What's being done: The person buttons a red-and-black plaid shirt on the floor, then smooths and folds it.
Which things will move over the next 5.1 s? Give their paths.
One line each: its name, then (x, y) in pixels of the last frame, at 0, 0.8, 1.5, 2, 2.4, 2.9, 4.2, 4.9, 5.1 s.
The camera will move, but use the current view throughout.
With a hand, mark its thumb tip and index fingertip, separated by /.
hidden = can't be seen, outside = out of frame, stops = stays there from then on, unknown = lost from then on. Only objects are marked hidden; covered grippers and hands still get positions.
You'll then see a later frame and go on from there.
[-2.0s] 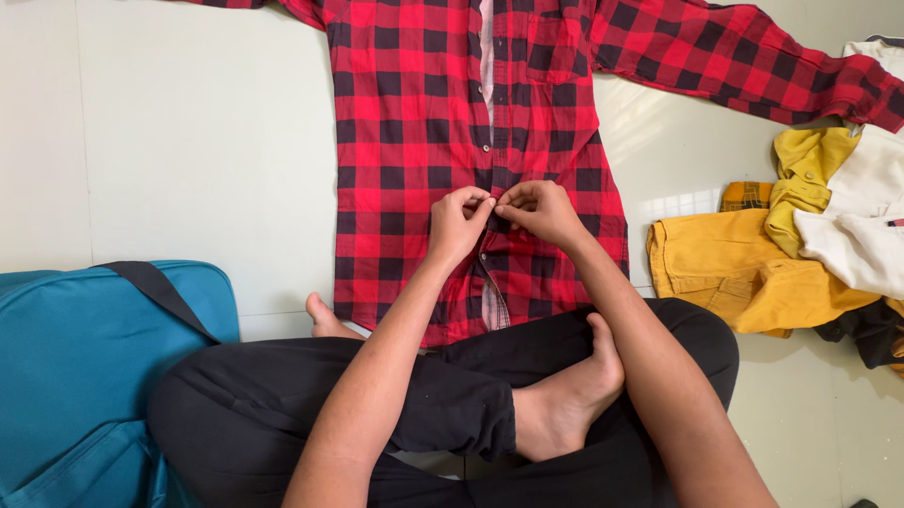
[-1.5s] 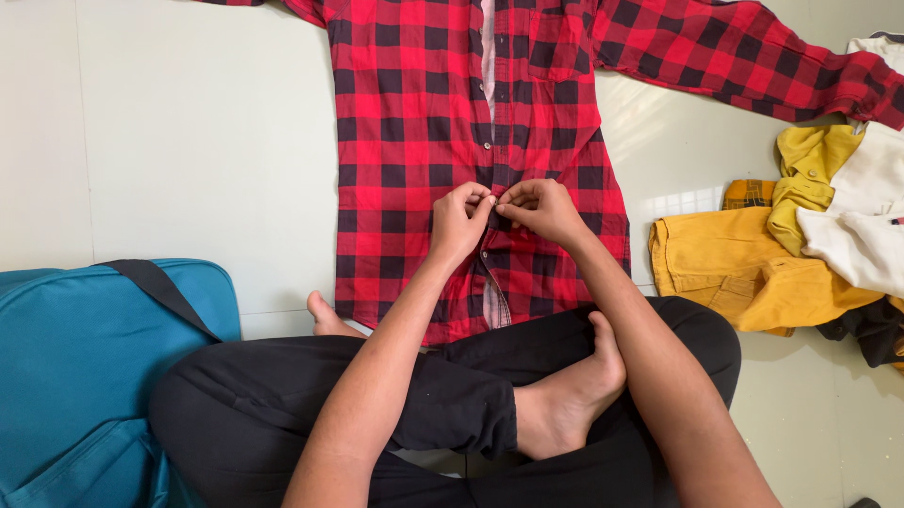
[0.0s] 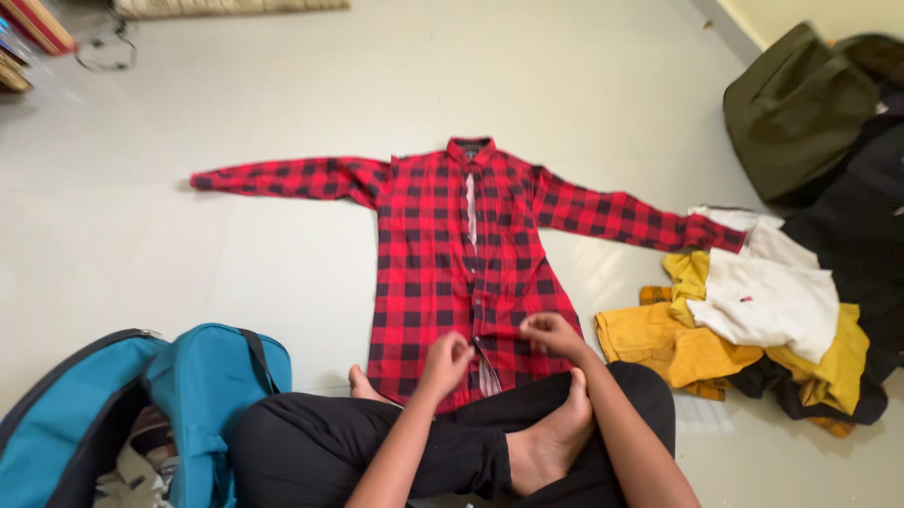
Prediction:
red-and-black plaid shirt: (466, 268) (466, 268) (466, 268) (466, 268) (466, 268) (466, 268) (466, 268) (446, 286) (429, 278)
left hand: (471, 350)/(463, 346) (448, 432)/(443, 414) (463, 400)/(428, 388) (443, 435)/(411, 438) (446, 435)/(417, 439) (441, 432)/(423, 440) (430, 385)/(411, 326) (427, 397)/(409, 349) (438, 382)/(426, 374)
right hand: (522, 326)/(522, 328) (502, 458)/(506, 447) (492, 394)/(512, 384) (493, 417)/(503, 413) (489, 424)/(498, 420) (468, 420)/(475, 419) (472, 364)/(480, 332) (473, 371)/(488, 355) (459, 384)/(478, 370)

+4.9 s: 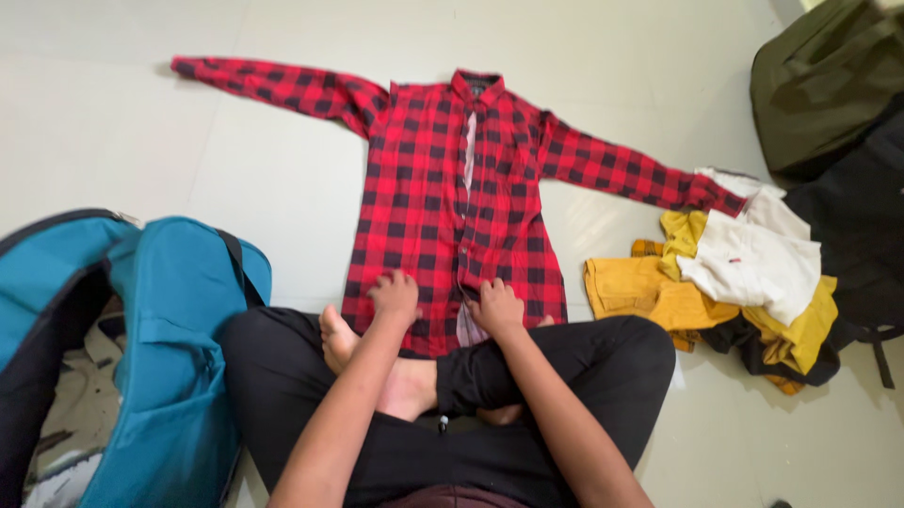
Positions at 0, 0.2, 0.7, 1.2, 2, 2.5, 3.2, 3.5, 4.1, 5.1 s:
red-and-black plaid shirt: (458, 212) (441, 200) (439, 213) (438, 223) (436, 214) (443, 183) (447, 164) stops
left hand: (420, 325)/(405, 276) (432, 311)/(421, 303) (436, 334)/(430, 315) (451, 317)/(440, 315) (444, 336)/(439, 326) (448, 302)/(435, 293) (472, 229)/(458, 221) (465, 222)/(458, 219) (459, 211)/(456, 203) (458, 212)/(455, 210)
right hand: (469, 305)/(486, 291) (453, 315)/(473, 304) (464, 343)/(462, 335) (459, 316)/(454, 309) (449, 321)/(444, 311) (458, 247)/(461, 242) (467, 204)/(470, 203) (464, 209)/(471, 208) stops

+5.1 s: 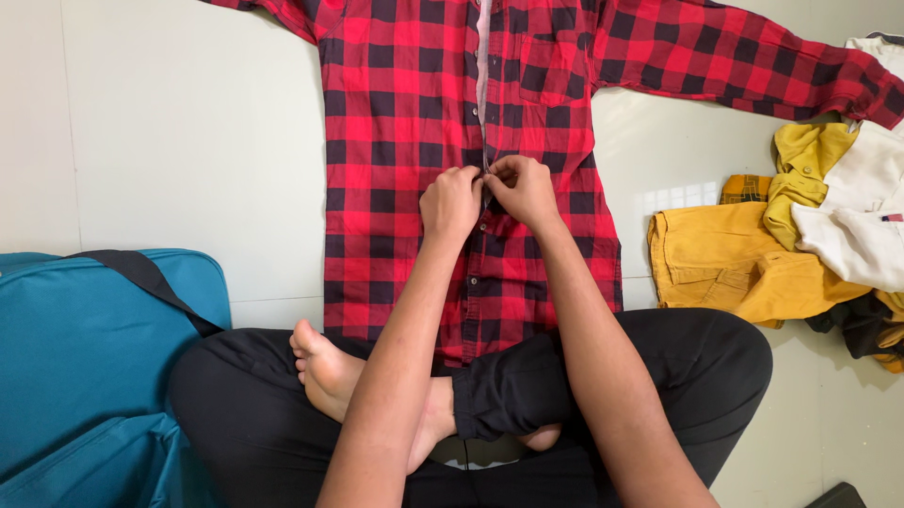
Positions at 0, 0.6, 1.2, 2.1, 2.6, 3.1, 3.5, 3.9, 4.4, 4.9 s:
left hand: (479, 180)/(473, 174) (472, 169)/(468, 170) (474, 166)/(473, 163) (475, 166)/(475, 164) (483, 164)/(478, 165) (477, 167)/(476, 162) (476, 169)/(476, 152) stops

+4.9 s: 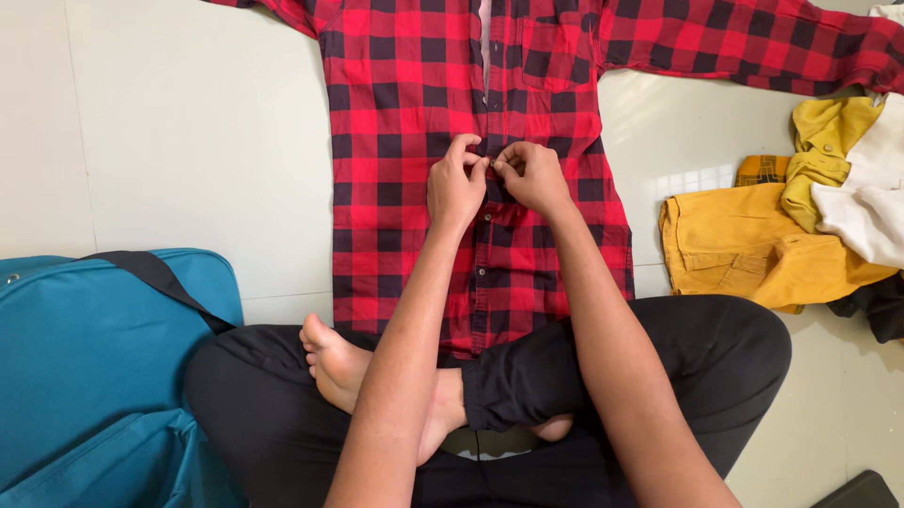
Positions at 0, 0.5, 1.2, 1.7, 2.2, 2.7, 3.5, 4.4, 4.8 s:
red-and-black plaid shirt: (472, 150) (473, 152) (465, 161) (465, 148) (470, 132) (486, 127) (473, 155) stops
left hand: (484, 159)/(476, 141) (458, 107)/(441, 95) (258, 54)/(228, 25) (256, 77)/(225, 72) outside outside (342, 341)/(320, 322) (398, 305)/(385, 257) (395, 305)/(383, 257)
right hand: (498, 164)/(503, 165) (497, 153)/(506, 150) (492, 159)/(505, 162) (494, 159)/(505, 162) (501, 146)/(513, 152) (512, 143)/(524, 146) (467, 251)/(478, 220) (445, 356)/(464, 283) (443, 363)/(462, 288)

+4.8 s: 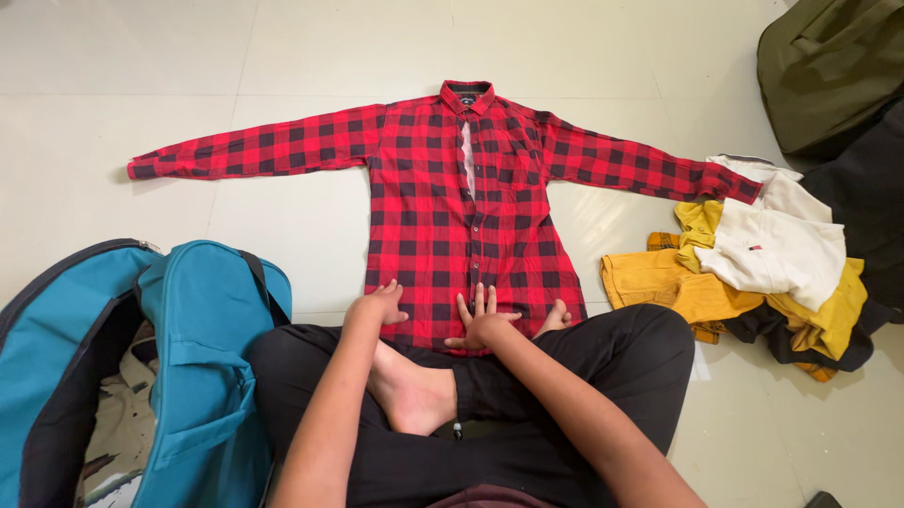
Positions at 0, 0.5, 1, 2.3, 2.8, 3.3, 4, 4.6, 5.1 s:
left hand: (406, 317)/(400, 286) (405, 315)/(398, 285) (436, 264)/(427, 249) (477, 219)/(476, 206) (480, 222)/(477, 196) (467, 213)/(475, 199) (468, 197)/(466, 192) stops
right hand: (443, 345)/(458, 294) (447, 347)/(457, 297) (484, 244)/(491, 234) (487, 205)/(492, 198) (491, 199)/(495, 198) (494, 199)/(496, 197) (486, 195)/(492, 199) (484, 190)/(488, 192) (481, 194)/(484, 194)

